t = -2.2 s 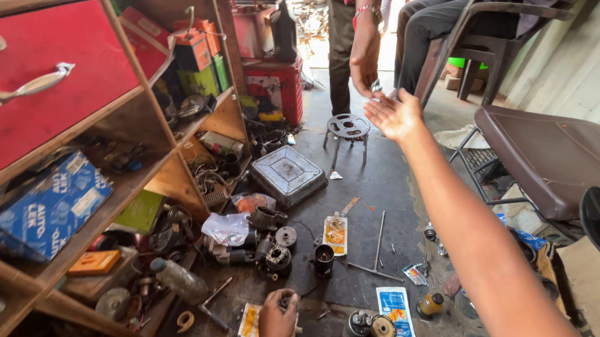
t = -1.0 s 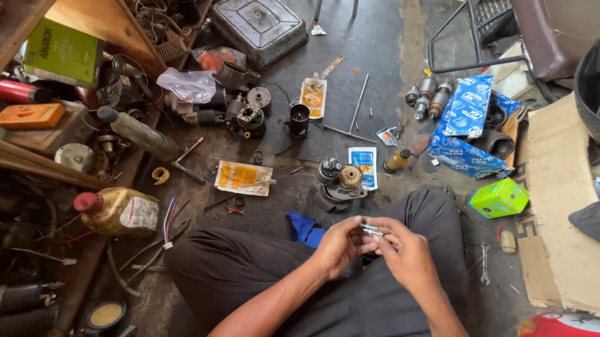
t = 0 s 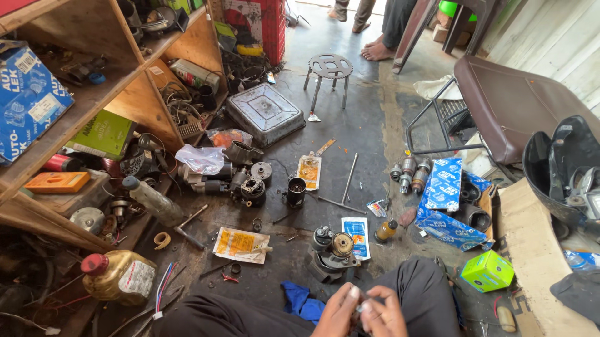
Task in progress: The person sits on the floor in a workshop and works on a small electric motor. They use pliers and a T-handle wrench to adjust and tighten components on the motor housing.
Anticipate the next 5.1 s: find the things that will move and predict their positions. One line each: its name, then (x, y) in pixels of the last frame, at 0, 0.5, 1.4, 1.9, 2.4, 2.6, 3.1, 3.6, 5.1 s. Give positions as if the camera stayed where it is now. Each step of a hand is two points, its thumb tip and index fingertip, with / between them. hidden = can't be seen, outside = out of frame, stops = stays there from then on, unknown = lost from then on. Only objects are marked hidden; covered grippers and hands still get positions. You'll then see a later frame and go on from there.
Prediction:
small silver bolts with nuts: (361, 306) (365, 301) (348, 319) (354, 313) (355, 301) (346, 313) (355, 308) (351, 309) (369, 301)
left hand: (358, 294)/(361, 303) (356, 300)/(362, 303) (347, 289)/(358, 306) (355, 292)/(363, 304) (351, 294)/(360, 300) (349, 290)/(357, 299) (350, 291)/(360, 298) (350, 288)/(355, 302) (339, 294)/(343, 291)
right hand: (367, 307)/(372, 293) (369, 302)/(374, 292) (358, 311)/(358, 305) (359, 317)/(362, 308) (359, 309)/(364, 296) (354, 312)/(360, 297) (357, 313)/(359, 298) (355, 315)/(356, 298) (377, 308)/(377, 302)

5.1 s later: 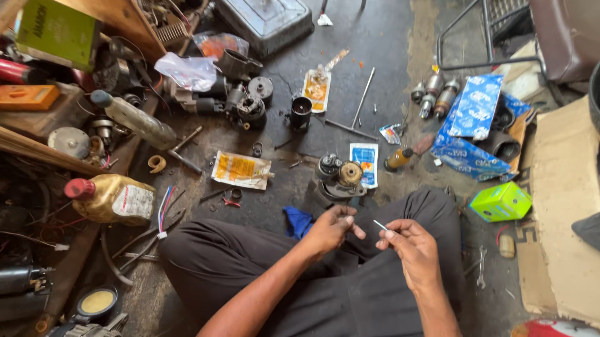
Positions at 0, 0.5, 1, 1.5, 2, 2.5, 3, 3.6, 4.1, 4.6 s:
small silver bolts with nuts: (381, 226) (371, 222) (376, 224) (372, 231) (375, 229) (373, 235) (379, 227) (376, 230) (375, 225) (376, 224)
left hand: (349, 217)/(353, 214) (356, 212)/(351, 217) (366, 223)/(365, 219) (367, 227)/(363, 224) (371, 229)/(374, 224) (370, 228)/(375, 211) (369, 232)/(371, 207) (371, 230)/(370, 223) (372, 228)/(375, 222) (372, 228)/(375, 222)
right hand: (388, 233)/(388, 227) (377, 232)/(375, 221) (382, 230)/(379, 222) (376, 234)/(376, 228) (379, 234)/(372, 230) (381, 236)/(372, 232) (384, 235)/(374, 230) (381, 236)/(376, 226) (386, 229)/(377, 233) (387, 228)/(379, 236)

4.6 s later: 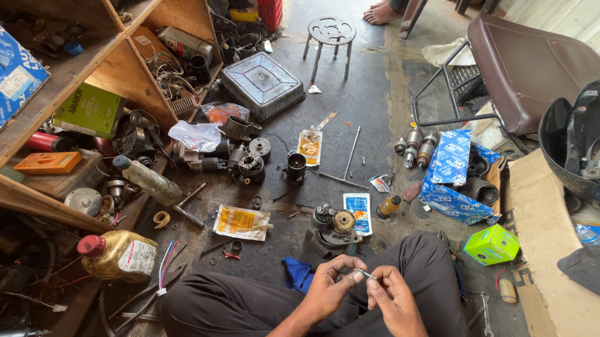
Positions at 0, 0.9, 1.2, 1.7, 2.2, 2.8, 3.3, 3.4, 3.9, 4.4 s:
small silver bolts with nuts: (367, 273) (364, 274) (365, 276) (364, 276) (365, 276) (366, 276) (368, 279) (364, 276) (368, 279) (375, 282)

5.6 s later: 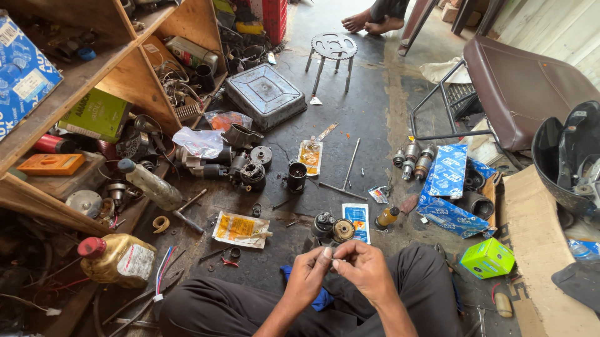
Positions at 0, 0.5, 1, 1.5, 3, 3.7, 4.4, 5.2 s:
small silver bolts with nuts: (333, 259) (336, 264) (338, 263) (342, 262) stops
right hand: (336, 263)/(337, 255) (343, 267)/(343, 260) (345, 266)/(345, 259) (347, 266)/(348, 259) (346, 269)/(348, 262) (346, 269)/(347, 262) (348, 269)/(348, 262) (344, 273)/(346, 258)

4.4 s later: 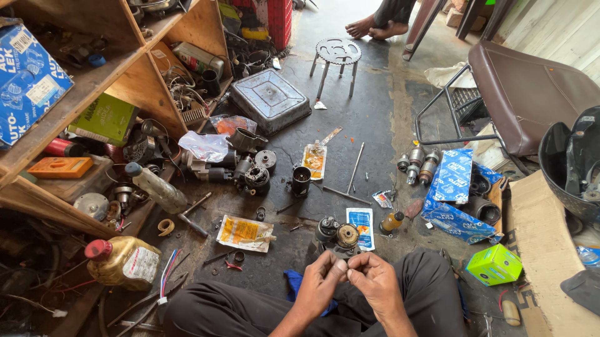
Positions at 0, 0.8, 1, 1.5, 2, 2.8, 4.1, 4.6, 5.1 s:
small silver bolts with nuts: (346, 268) (346, 270) (346, 269) (344, 272) (335, 284) (351, 265) stops
left hand: (341, 260)/(343, 271) (341, 260)/(343, 273) (341, 260)/(343, 272) (338, 258)/(338, 281) (321, 251)/(342, 260) (348, 263)/(346, 276) (341, 258)/(347, 261) stops
right hand: (350, 272)/(350, 266) (347, 276)/(348, 261) (348, 279)/(348, 262) (347, 279)/(348, 274) (362, 279)/(360, 281) (357, 264)/(350, 260) (354, 271)/(342, 261) stops

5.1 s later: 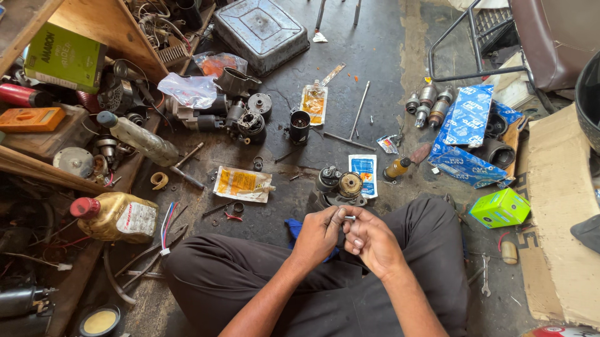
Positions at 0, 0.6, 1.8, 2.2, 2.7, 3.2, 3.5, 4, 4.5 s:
small silver bolts with nuts: (350, 218) (350, 220) (360, 224) (353, 223) (346, 209) (348, 208) (343, 207) (356, 215) (357, 219)
left hand: (344, 211)/(347, 213) (345, 212)/(345, 219) (346, 212)/(353, 231) (342, 209)/(339, 228) (340, 212)/(338, 212) (342, 212)/(341, 210) (338, 208)/(339, 207) (347, 215)/(348, 213) (348, 218)/(349, 217)
right hand: (358, 220)/(343, 210) (358, 223)/(344, 210) (352, 234)/(353, 218) (355, 230)/(357, 222) (332, 229)/(335, 233) (330, 225)/(329, 217) (345, 224)/(346, 221) (364, 218)/(359, 211) (364, 222)/(359, 214)

